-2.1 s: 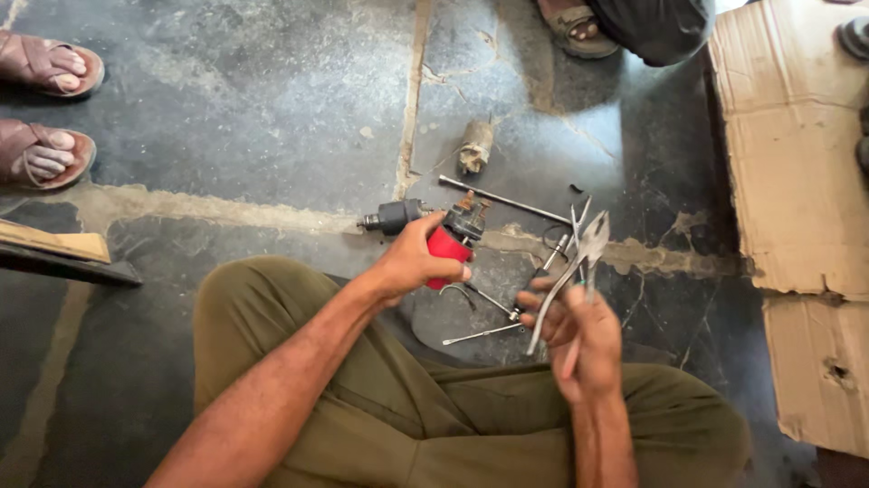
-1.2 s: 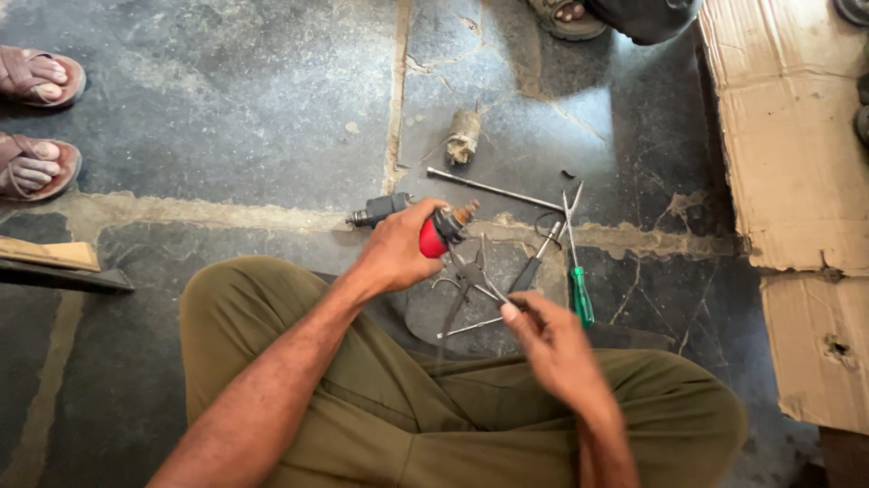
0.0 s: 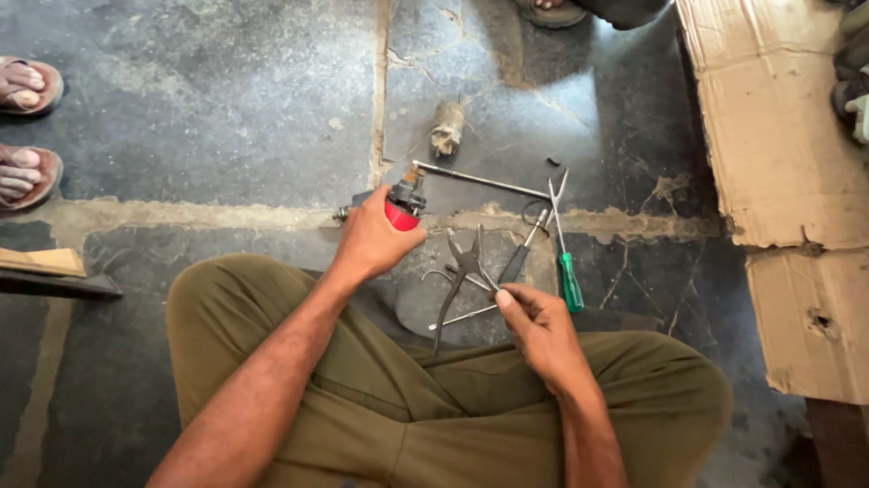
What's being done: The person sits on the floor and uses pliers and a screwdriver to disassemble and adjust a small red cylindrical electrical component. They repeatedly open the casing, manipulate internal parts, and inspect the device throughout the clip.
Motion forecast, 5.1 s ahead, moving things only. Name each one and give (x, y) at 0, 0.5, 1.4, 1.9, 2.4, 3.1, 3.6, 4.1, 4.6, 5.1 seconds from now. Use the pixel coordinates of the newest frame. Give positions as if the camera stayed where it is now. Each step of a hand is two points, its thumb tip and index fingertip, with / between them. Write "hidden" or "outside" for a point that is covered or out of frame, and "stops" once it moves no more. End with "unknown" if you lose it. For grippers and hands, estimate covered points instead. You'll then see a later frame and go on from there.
red cylindrical solenoid with black cap: (403, 207) (417, 229) (420, 252) (427, 247) (422, 214) (437, 240) (449, 237) (429, 230) (429, 236) (436, 233)
metal pliers with one red handle: (466, 275) (463, 273) (466, 281) (435, 239) (571, 240) (528, 261) (609, 277) (515, 272) (506, 274) (553, 286)
left hand: (422, 230)/(399, 201) (424, 213)/(430, 216) (439, 224)/(429, 247) (416, 188)/(435, 225) (451, 235)/(439, 210) (454, 273)/(441, 226) (461, 270)/(444, 227) (435, 260)/(416, 235) stops
right hand: (501, 298)/(490, 299) (506, 297)/(496, 296) (507, 290)/(499, 309) (462, 250)/(448, 271) (588, 259)/(567, 274) (551, 268)/(525, 276) (576, 331)/(569, 314) (518, 307)/(508, 323) (509, 299)/(500, 317) (585, 322)/(550, 322)

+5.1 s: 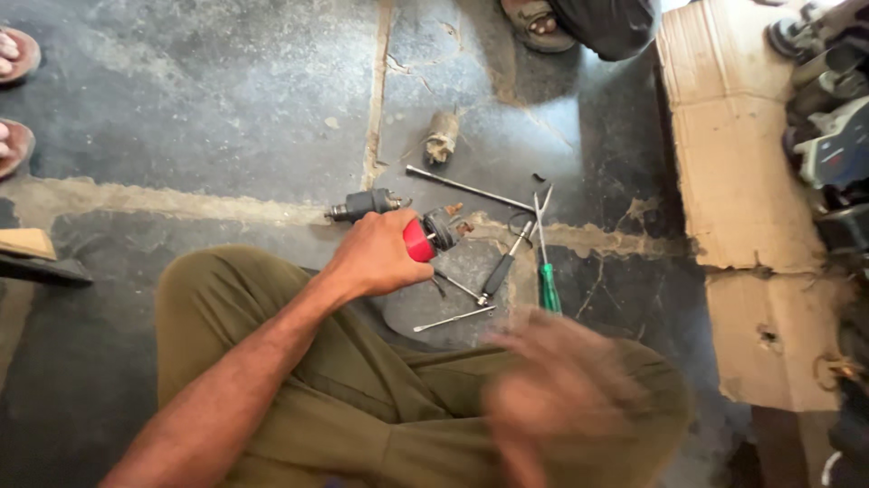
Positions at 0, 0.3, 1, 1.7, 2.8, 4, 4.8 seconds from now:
red cylindrical solenoid with black cap: (425, 237) (403, 224) (416, 232) (413, 220) (409, 239) (419, 239) (424, 242)
metal pliers with one red handle: (535, 294) (574, 305) (566, 308) (556, 302) (494, 301) (514, 290) hidden
left hand: (422, 266)/(407, 240) (413, 253)/(400, 218) (415, 261)/(402, 235) (416, 250)/(401, 223) (423, 268)/(408, 241) (419, 267)/(406, 243) (425, 273)/(412, 244)
right hand: (573, 327)/(539, 326) (589, 324)/(560, 331) (581, 316)/(558, 323) (568, 303)/(542, 312) (505, 317)/(479, 349) (526, 327)/(507, 351) outside/(719, 456)

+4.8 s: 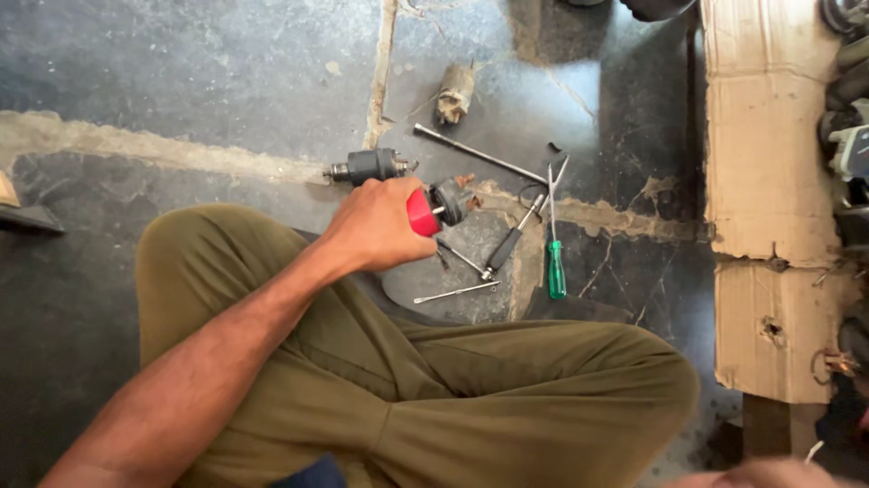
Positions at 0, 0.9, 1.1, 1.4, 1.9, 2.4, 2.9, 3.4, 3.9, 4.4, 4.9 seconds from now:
red cylindrical solenoid with black cap: (429, 210) (417, 211) (437, 220) (449, 256) (439, 245) (442, 233) (456, 235) (450, 233) (446, 234) (433, 212) (420, 201)
metal pliers with one red handle: hidden (482, 269) (534, 242) (558, 267) (555, 280) (526, 261) (507, 257) (611, 356) (671, 432) (574, 265) (615, 339)
left hand: (429, 243)/(416, 211) (431, 243)/(413, 213) (446, 234)/(452, 229) (468, 240)/(466, 250) (466, 255)/(449, 250) (455, 268)/(450, 254) (455, 278)/(438, 182) (448, 276)/(431, 174) (440, 275)/(422, 172) (438, 249)/(427, 191) (389, 208)/(397, 184)
right hand: outside/(744, 467) (483, 296)/(472, 312) (511, 289)/(508, 275) (495, 300)/(516, 282) (519, 304)/(552, 290) (504, 298)/(523, 285) (501, 292)/(524, 280) (556, 313)/(581, 302) (658, 361)/(695, 347) (536, 289)/(547, 284) (556, 313)/(612, 292)

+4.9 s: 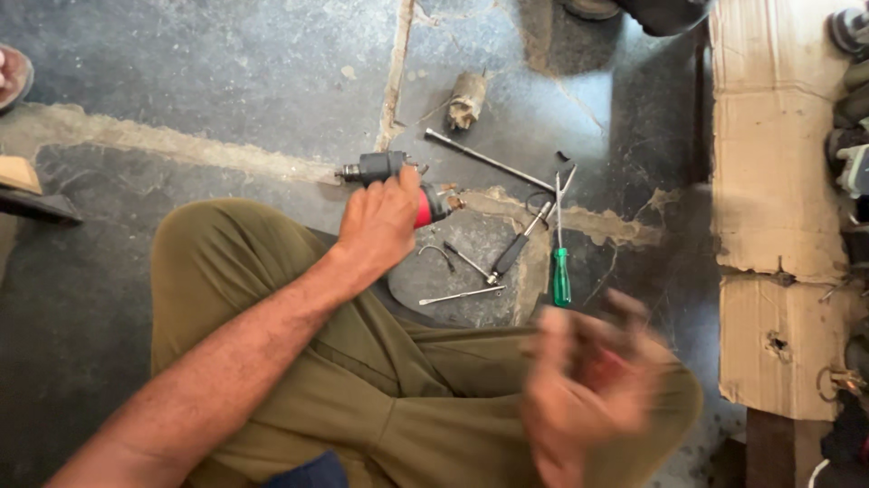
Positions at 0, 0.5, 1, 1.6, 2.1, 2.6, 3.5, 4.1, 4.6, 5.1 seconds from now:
red cylindrical solenoid with black cap: (428, 205) (423, 193) (414, 185) (408, 178) (428, 185) (432, 196) (422, 166) (437, 187) (430, 178) (419, 187)
metal pliers with one red handle: (618, 346) (510, 254) (479, 260) (480, 257) (509, 249) (495, 267) (513, 248) (583, 251) (659, 254) (504, 258)
left hand: (397, 211)/(406, 187) (390, 203)/(401, 184) (394, 195)/(398, 167) (385, 187)/(394, 162) (395, 188)/(411, 167) (405, 204)/(417, 180) (442, 202)/(410, 156) (413, 195)/(415, 175) (408, 194)/(406, 169) (407, 195)/(402, 176)
right hand: (559, 318)/(616, 299) (487, 290)/(515, 271) (462, 289)/(479, 284) (464, 290)/(475, 299) (485, 287)/(495, 277) (470, 282)/(471, 302) (515, 276)/(474, 283) outside/(805, 353) (615, 302)/(597, 317) (481, 286)/(473, 303)

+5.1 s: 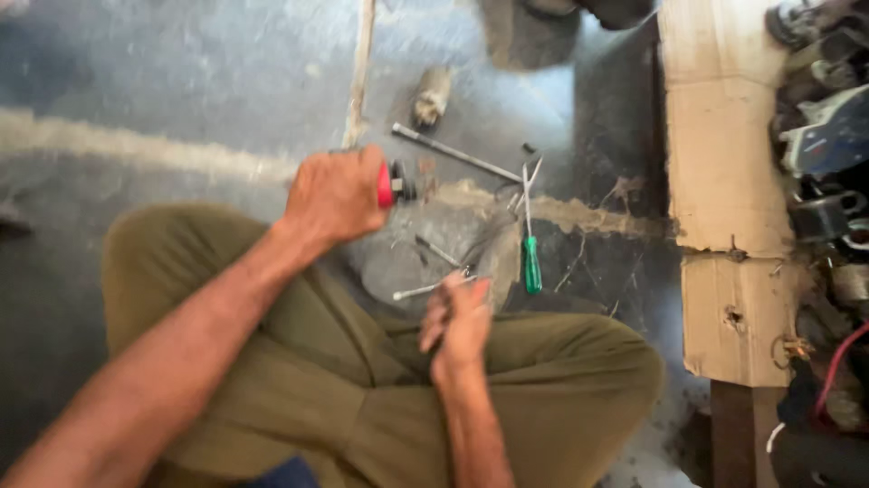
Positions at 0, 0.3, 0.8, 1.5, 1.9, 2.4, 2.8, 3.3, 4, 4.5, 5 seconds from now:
red cylindrical solenoid with black cap: (390, 183) (404, 185) (388, 181) (370, 193) (400, 189) (406, 200) (412, 196) (404, 197) (407, 196) (398, 202) (397, 199)
metal pliers with one red handle: (478, 251) (481, 241) (487, 225) (431, 224) (602, 262) (487, 224) (547, 314) hidden hidden hidden hidden
left hand: (378, 191)/(371, 173) (388, 196)/(380, 174) (385, 202)/(370, 176) (368, 207)/(359, 184) (385, 194)/(386, 178) (389, 206)/(386, 185) (399, 209)/(393, 187) (392, 212)/(385, 187) (400, 213)/(386, 189) (388, 217)/(380, 191) (388, 213)/(382, 185)
right hand: (456, 279)/(450, 297) (865, 407)/(803, 390) (458, 265)/(456, 287) (404, 257)/(407, 257) (615, 297)/(569, 273) (465, 267)/(447, 290) (556, 266)/(503, 270) (837, 394)/(691, 349) (520, 264)/(462, 290) (852, 397)/(726, 358) (734, 356)/(665, 321)

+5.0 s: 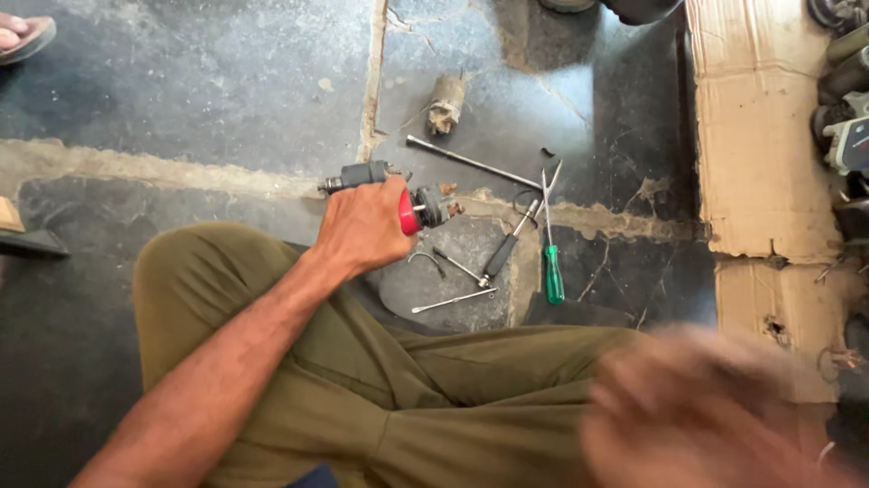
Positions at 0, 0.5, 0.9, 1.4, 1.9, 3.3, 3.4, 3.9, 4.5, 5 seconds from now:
red cylindrical solenoid with black cap: (413, 210) (411, 206) (402, 210) (416, 209) (414, 208) (402, 215) (408, 208) (398, 202) (391, 195) (413, 203)
metal pliers with one red handle: hidden (599, 283) (445, 291) hidden hidden (451, 290) (499, 279) (446, 292) (443, 295) (453, 257)
left hand: (404, 225)/(397, 197) (406, 225)/(396, 196) (402, 230)/(393, 195) (412, 224)/(404, 198) (408, 222)/(399, 196) (404, 229)/(397, 201) (404, 220)/(394, 195) (402, 220)/(387, 190) (394, 209)/(381, 185) (398, 221)/(392, 197)
right hand: (779, 383)/(700, 344) (596, 341)/(549, 327) (469, 289)/(428, 317) (514, 283)/(462, 305) (811, 402)/(663, 368) (472, 286)/(432, 317) (521, 300)/(476, 315) (468, 297)/(425, 326) (470, 286)/(428, 322) (475, 282)/(434, 324)

